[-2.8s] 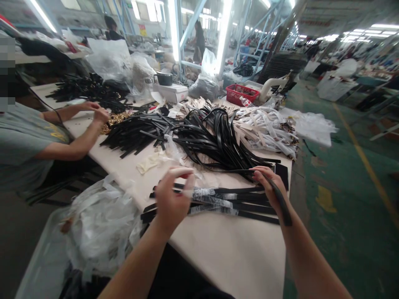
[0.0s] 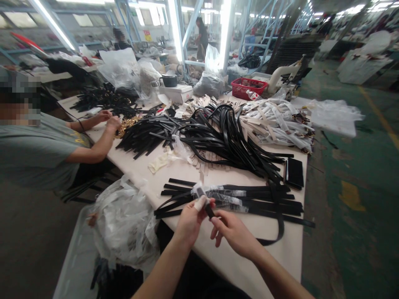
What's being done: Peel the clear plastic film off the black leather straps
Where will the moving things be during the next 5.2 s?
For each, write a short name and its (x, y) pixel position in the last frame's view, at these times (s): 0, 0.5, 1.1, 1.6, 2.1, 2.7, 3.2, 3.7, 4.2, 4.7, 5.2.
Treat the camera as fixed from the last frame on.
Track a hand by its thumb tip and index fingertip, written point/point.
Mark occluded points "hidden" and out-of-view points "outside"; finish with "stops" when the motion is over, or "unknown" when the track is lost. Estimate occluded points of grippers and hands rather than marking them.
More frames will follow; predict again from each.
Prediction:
black leather strap: (280, 233) (237, 233) (204, 231) (207, 215) (209, 203) (208, 201) (211, 206) (213, 243) (204, 257) (222, 191) (223, 191)
clear plastic sleeve: (199, 192) (175, 193) (172, 212) (181, 193) (198, 193) (208, 201) (209, 205) (212, 230) (206, 255) (202, 211) (217, 190)
left hand: (203, 197)/(206, 199) (193, 208)/(197, 208) (193, 219)/(200, 216) (200, 202)/(208, 207) (216, 202)/(221, 209) (203, 193)/(208, 193) (188, 195)/(196, 194) (214, 215)/(221, 232) (201, 185)/(206, 185) (215, 197)/(215, 210) (200, 194)/(201, 183)
right hand: (212, 219)/(212, 229) (206, 223)/(205, 238) (205, 234)/(206, 249) (213, 219)/(212, 233) (219, 213)/(219, 228) (222, 215)/(222, 227) (229, 222)/(229, 234) (197, 176)/(193, 186) (194, 168)/(189, 170) (309, 138)/(296, 144) (288, 179)/(294, 175)

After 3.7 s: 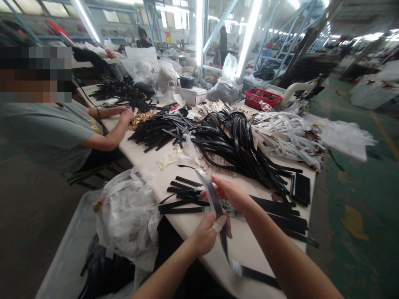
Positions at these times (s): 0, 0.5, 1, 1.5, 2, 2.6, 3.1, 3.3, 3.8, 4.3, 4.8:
black leather strap: (224, 245) (219, 256) (236, 195) (232, 196) (226, 196) hidden hidden hidden hidden hidden hidden
clear plastic sleeve: (223, 233) (219, 255) (214, 212) (226, 193) (224, 194) hidden hidden hidden hidden hidden hidden
black leather strap: hidden hidden hidden hidden (236, 143) (234, 152) (242, 173) (250, 184) (263, 220) (266, 225) (263, 227)
clear plastic sleeve: hidden hidden hidden hidden hidden hidden (191, 151) (195, 160) (205, 179) (212, 185) (214, 190)
left hand: (226, 217)/(231, 236) (218, 186)/(221, 187) (228, 200)/(226, 213) (209, 196)/(211, 185) (210, 198)/(210, 184) (216, 191)/(219, 186) (202, 163)/(199, 165) (204, 170)/(203, 174) (216, 205)/(213, 210) (218, 215)/(213, 220) (218, 218)/(214, 221)
right hand: (213, 177)/(207, 186) (214, 168)/(208, 170) (333, 156)/(318, 159) (299, 193)/(305, 191) (240, 160)/(240, 161) (245, 182)/(243, 176) (269, 199)/(262, 199) (266, 202)/(258, 202) (214, 199)/(215, 202) (220, 204)/(216, 202) (213, 207)/(217, 208)

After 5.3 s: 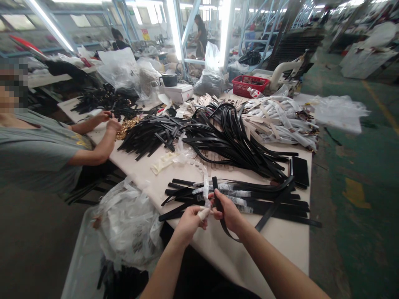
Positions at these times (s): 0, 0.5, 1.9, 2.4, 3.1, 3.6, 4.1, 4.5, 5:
black leather strap: (261, 224) (264, 247) (252, 238) (245, 243) (242, 244) (243, 246) (232, 248) (227, 238) (225, 234)
clear plastic sleeve: (206, 188) (205, 185) (196, 199) (181, 197) (179, 206) (190, 200) (194, 204) (199, 199) (200, 199)
left hand: (211, 210)/(211, 217) (205, 188)/(208, 192) (200, 205)/(209, 208) (191, 207)/(201, 212) (189, 213)/(198, 214) (206, 212)/(218, 221) (205, 212)/(217, 218) (220, 219)/(230, 220) (214, 210)/(222, 216)
right hand: (216, 193)/(211, 200) (217, 217)/(213, 223) (210, 226)/(209, 236) (208, 232)/(207, 242) (208, 240)/(208, 253) (212, 229)/(212, 244) (213, 231)/(215, 244) (219, 229)/(218, 243) (218, 227)/(222, 242)

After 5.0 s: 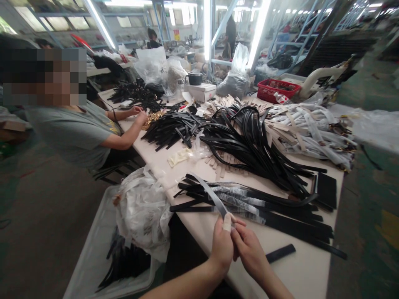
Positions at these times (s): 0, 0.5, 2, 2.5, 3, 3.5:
black leather strap: (236, 237) (229, 232) (229, 241) (220, 245) (228, 260) (235, 273)
clear plastic sleeve: (213, 197) (211, 200) (210, 207) (205, 214) (216, 225) (232, 271)
left hand: (227, 210)/(233, 218) (221, 209)/(227, 214) (213, 204)/(218, 206) (193, 179)/(200, 180) (202, 191)/(210, 190) (223, 213)/(225, 210)
right hand: (230, 228)/(230, 243) (228, 228)/(226, 241) (225, 222)/(221, 223) (210, 221)/(209, 227) (213, 216)/(210, 226) (221, 201)/(217, 197)

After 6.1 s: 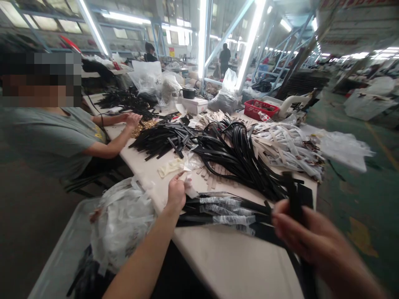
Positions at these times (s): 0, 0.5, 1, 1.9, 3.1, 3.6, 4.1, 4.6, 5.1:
black leather strap: (305, 270) (273, 269) (274, 268) (271, 287) (255, 268) (249, 280) (233, 261) (221, 251) (224, 248)
clear plastic sleeve: (186, 177) (200, 210) (216, 217) (209, 203) (196, 203) (187, 207) (199, 213) (202, 213) (209, 217)
left hand: (189, 176)/(187, 174) (192, 197)/(193, 196) (219, 228)/(219, 235) (214, 217)/(217, 227) (203, 215)/(212, 224) (204, 229)/(212, 235) (213, 233)/(222, 239) (211, 226)/(219, 231) (213, 221)/(220, 224)
right hand: (249, 215)/(246, 218) (205, 229)/(205, 242) (224, 212)/(218, 217) (215, 236)/(209, 259) (217, 250)/(213, 262) (214, 251)/(211, 267) (218, 251)/(217, 267) (222, 253)/(219, 270) (227, 253)/(224, 271)

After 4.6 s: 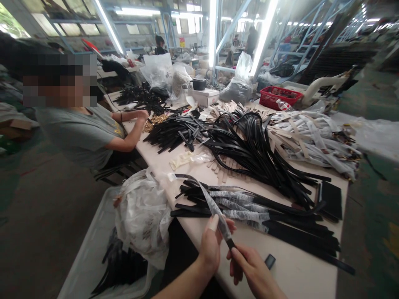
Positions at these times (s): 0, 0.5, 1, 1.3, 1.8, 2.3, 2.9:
black leather strap: (231, 245) (234, 243) (234, 240) (234, 237) (231, 241) (238, 244) (221, 282)
clear plastic sleeve: (212, 206) (219, 210) (223, 216) (224, 216) (218, 214) (223, 210) (233, 294)
left hand: (221, 219)/(229, 225) (224, 215)/(231, 219) (222, 213)/(230, 218) (227, 225)/(235, 228) (227, 228)/(233, 231) (232, 238)/(235, 232) (217, 197)/(223, 204)
right hand: (232, 248)/(229, 263) (237, 248)/(233, 264) (235, 244)/(232, 260) (236, 243)/(234, 259) (234, 250)/(233, 264) (225, 220)/(223, 227) (225, 207)/(219, 202)

